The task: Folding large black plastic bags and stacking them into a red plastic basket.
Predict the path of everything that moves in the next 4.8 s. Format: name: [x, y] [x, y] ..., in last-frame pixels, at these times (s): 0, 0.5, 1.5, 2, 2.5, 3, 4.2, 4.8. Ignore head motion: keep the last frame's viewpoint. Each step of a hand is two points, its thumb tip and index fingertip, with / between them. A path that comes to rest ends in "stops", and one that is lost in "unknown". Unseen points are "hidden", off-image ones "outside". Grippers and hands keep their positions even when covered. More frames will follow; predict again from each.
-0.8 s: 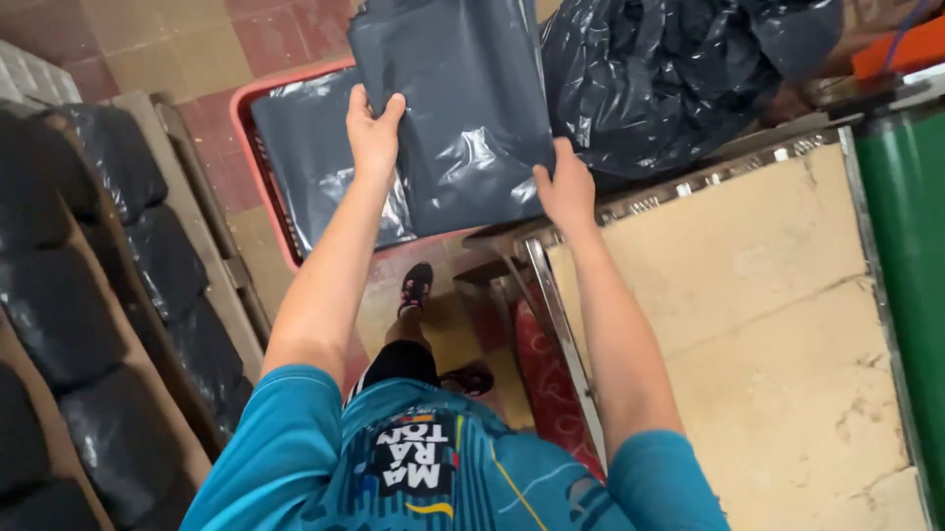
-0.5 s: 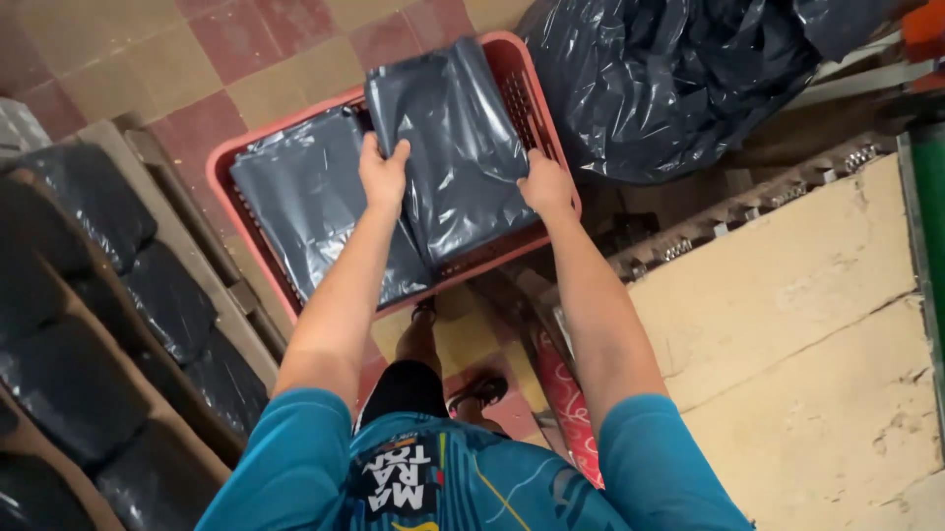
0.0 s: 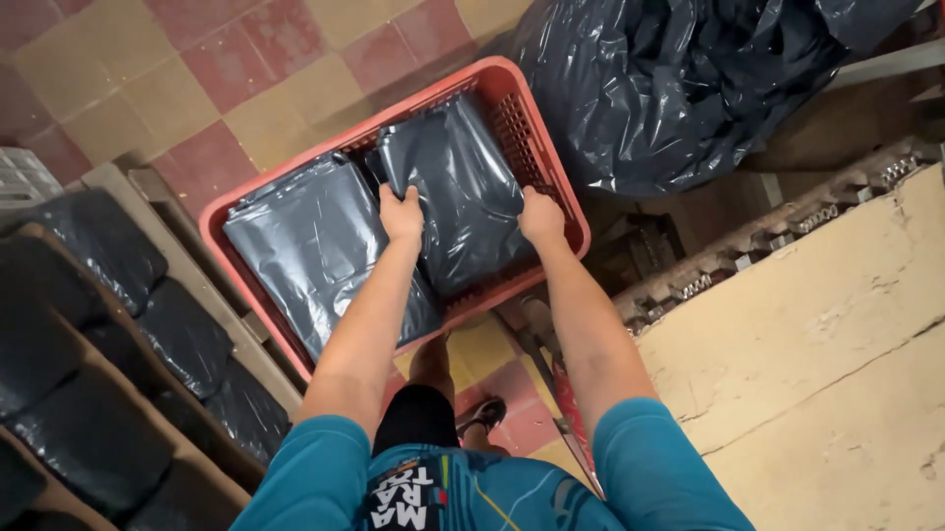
folded stack of black plastic bags: [455, 192] [305, 290] stops
left hand: [412, 186]/[396, 185] [368, 272]/[354, 261] [628, 368]/[624, 354] [594, 321]/[590, 311] [554, 253]/[552, 248] [571, 246]/[569, 243] [578, 252]/[574, 254] [673, 62]/[654, 63]
right hand: [523, 216]/[527, 199] [388, 264]/[381, 225] [833, 305]/[853, 285] [831, 303]/[852, 283] [808, 280]/[835, 269] [800, 280]/[829, 265] stops

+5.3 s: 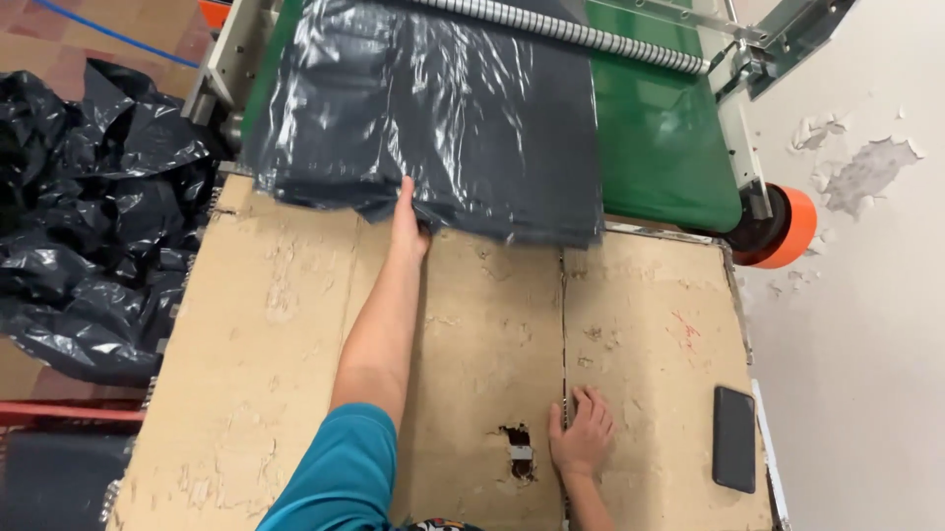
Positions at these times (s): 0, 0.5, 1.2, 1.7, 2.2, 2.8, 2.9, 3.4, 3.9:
bunch of large flat black plastic bags: [436, 118] [446, 256] outside [440, 451] [426, 420] [442, 445] [445, 456] [442, 442] [432, 373]
left hand: [409, 176]/[427, 176] [427, 328]/[422, 314] unknown
right hand: [556, 405]/[575, 391] [633, 389]/[593, 365] outside [682, 401]/[665, 408] [622, 529]/[646, 526] outside outside [617, 493]/[640, 483] [578, 360]/[613, 354]

